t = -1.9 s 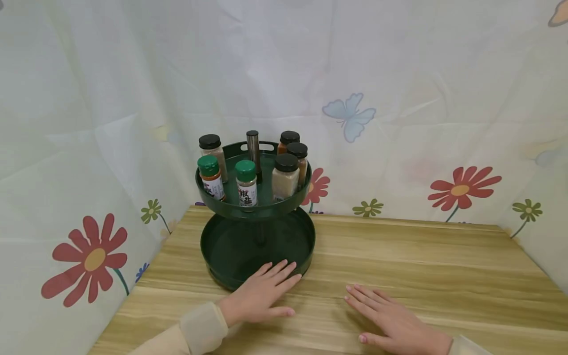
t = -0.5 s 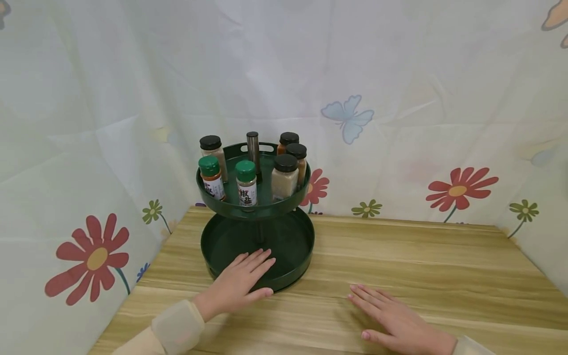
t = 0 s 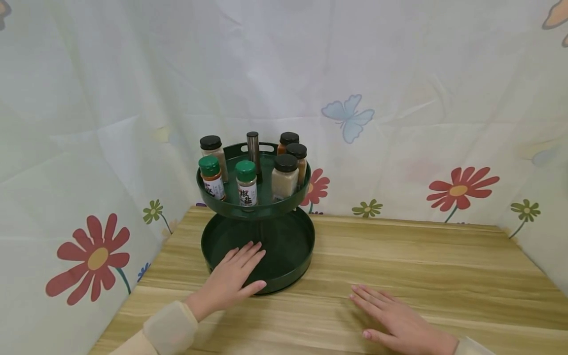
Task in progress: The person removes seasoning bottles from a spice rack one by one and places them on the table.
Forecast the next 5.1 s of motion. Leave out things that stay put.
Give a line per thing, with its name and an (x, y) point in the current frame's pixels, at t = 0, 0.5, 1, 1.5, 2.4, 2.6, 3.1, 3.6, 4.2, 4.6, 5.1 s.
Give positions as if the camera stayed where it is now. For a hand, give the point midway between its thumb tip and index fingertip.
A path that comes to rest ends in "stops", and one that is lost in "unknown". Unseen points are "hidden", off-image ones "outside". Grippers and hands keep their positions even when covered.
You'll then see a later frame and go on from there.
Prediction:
left hand: (270, 264) (259, 250) (248, 235) (234, 221) (216, 201) (217, 198) (217, 193) (215, 188) stops
right hand: (358, 309) (358, 308) (356, 308) (356, 307) (357, 307) (356, 307) (357, 306) (355, 301) (351, 296) (349, 294) (346, 285)

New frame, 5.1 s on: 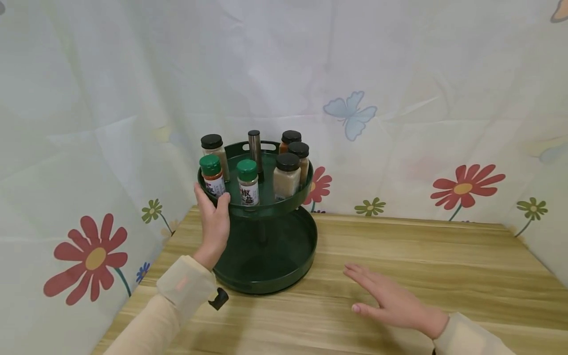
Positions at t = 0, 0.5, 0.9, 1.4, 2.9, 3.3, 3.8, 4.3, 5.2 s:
right hand: (350, 285) (346, 271) (342, 261) (336, 257) (328, 221) (322, 207) (316, 199) (308, 191) (298, 179)

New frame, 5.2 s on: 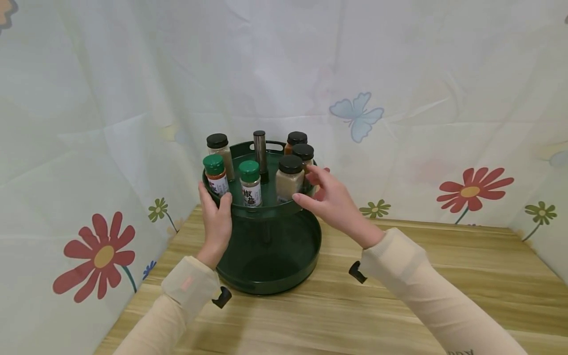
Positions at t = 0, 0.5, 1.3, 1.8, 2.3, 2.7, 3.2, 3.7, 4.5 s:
right hand: (304, 181) (299, 177) (295, 176) (291, 177) (291, 178) (290, 179) (290, 180) (290, 179) (294, 173)

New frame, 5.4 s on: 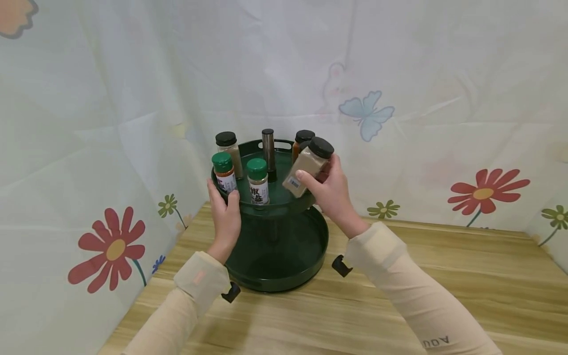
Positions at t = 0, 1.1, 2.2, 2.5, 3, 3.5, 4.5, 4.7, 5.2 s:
square jar of beige seasoning with black lid: (307, 169) (321, 188) (342, 226) (343, 235) (344, 248) (343, 256) (345, 262) stops
right hand: (311, 162) (324, 180) (339, 221) (340, 231) (340, 245) (339, 255) (342, 256) stops

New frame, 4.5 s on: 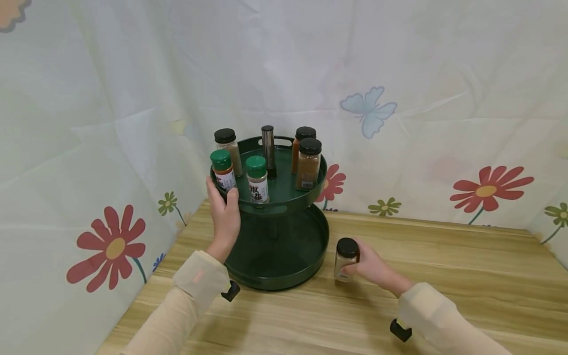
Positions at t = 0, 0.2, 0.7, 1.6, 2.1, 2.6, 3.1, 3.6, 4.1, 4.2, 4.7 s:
right hand: (343, 254) (343, 255) (343, 257) (345, 259) (345, 259) (346, 256) (346, 253) (345, 247) (345, 239) (345, 238) (344, 226)

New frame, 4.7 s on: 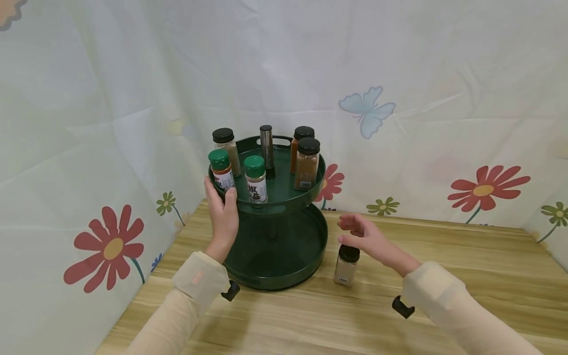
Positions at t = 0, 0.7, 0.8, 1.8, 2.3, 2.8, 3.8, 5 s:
right hand: (342, 226) (339, 213) (338, 211) (335, 196) (331, 187) (328, 178) (321, 165) (313, 162)

